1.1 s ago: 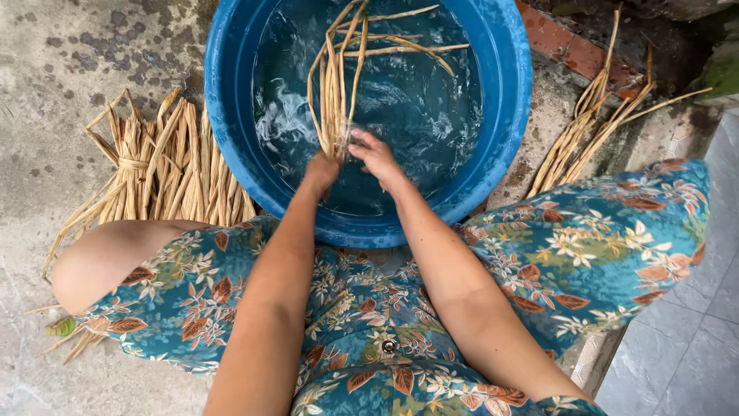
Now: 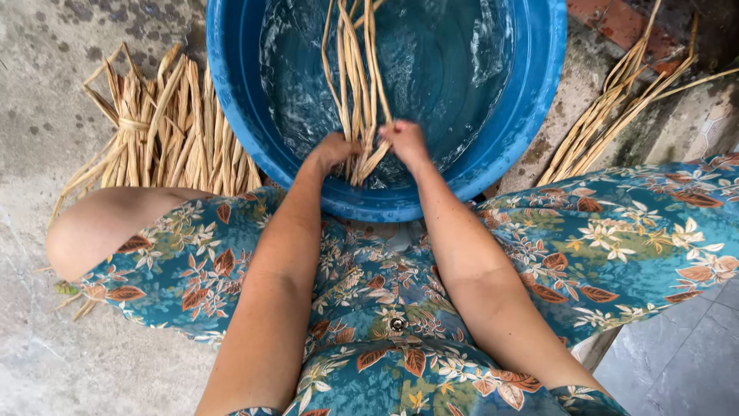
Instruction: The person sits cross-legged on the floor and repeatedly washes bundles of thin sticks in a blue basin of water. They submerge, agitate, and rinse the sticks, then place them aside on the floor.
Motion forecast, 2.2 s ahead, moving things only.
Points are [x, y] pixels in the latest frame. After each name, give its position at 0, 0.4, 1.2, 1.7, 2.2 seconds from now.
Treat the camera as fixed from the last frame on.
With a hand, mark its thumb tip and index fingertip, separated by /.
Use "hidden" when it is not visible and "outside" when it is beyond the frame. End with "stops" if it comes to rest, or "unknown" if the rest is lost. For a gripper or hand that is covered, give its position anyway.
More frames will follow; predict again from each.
bundle of thin tan sticks: [359, 90] [354, 84] [353, 84] [352, 74] [353, 61]
left hand: [365, 146]/[363, 143] [369, 143]/[367, 143] [376, 155]/[370, 152] [387, 175]/[379, 145] [370, 142]/[361, 138]
right hand: [371, 121]/[373, 123] [372, 137]/[369, 132] [367, 145]/[365, 144] [366, 138]/[365, 145] [350, 163]/[351, 158]

